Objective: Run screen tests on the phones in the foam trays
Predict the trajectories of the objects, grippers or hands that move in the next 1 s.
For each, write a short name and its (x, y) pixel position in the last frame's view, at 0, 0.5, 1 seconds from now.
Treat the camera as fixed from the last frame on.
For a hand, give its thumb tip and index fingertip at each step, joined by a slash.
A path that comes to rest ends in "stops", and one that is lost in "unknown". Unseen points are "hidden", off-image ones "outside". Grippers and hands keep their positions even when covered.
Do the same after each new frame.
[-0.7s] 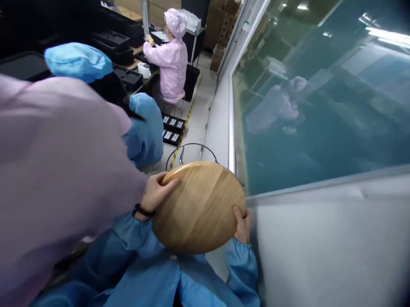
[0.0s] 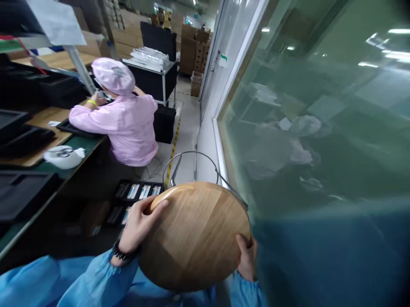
round wooden stool with metal legs: (194, 235) (198, 227) (206, 243)
left hand: (170, 201)/(166, 205) (174, 200)/(168, 207) (175, 206)/(168, 218)
right hand: (237, 231)/(240, 231) (236, 224)/(238, 225) (245, 239)/(245, 237)

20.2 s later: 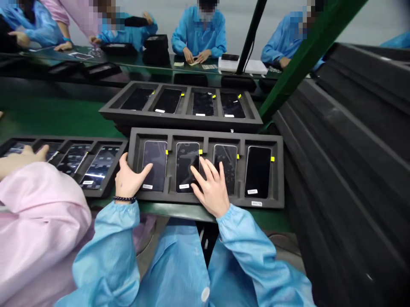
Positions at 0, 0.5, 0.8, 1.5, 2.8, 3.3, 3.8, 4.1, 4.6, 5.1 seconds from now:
left hand: (150, 165)/(127, 155) (131, 165)/(128, 157) (131, 166)/(127, 157) (137, 164)/(128, 153) (130, 171)/(126, 163) unknown
right hand: (193, 184)/(191, 168) (202, 182)/(199, 165) (199, 177)/(198, 164) (199, 179)/(202, 158) (196, 177)/(194, 164) (187, 184)/(185, 174) (184, 199)/(179, 192) (181, 200)/(177, 193) stops

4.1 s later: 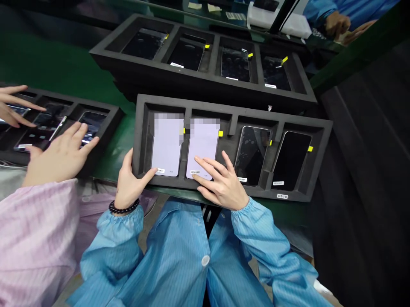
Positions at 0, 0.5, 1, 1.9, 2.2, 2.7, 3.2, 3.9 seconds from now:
right hand: (199, 186)/(194, 177) (201, 187)/(193, 176) (201, 187)/(193, 175) (201, 186)/(194, 173) (200, 186)/(193, 174) (200, 186)/(193, 175) (201, 186)/(194, 175) (222, 166)/(215, 160)

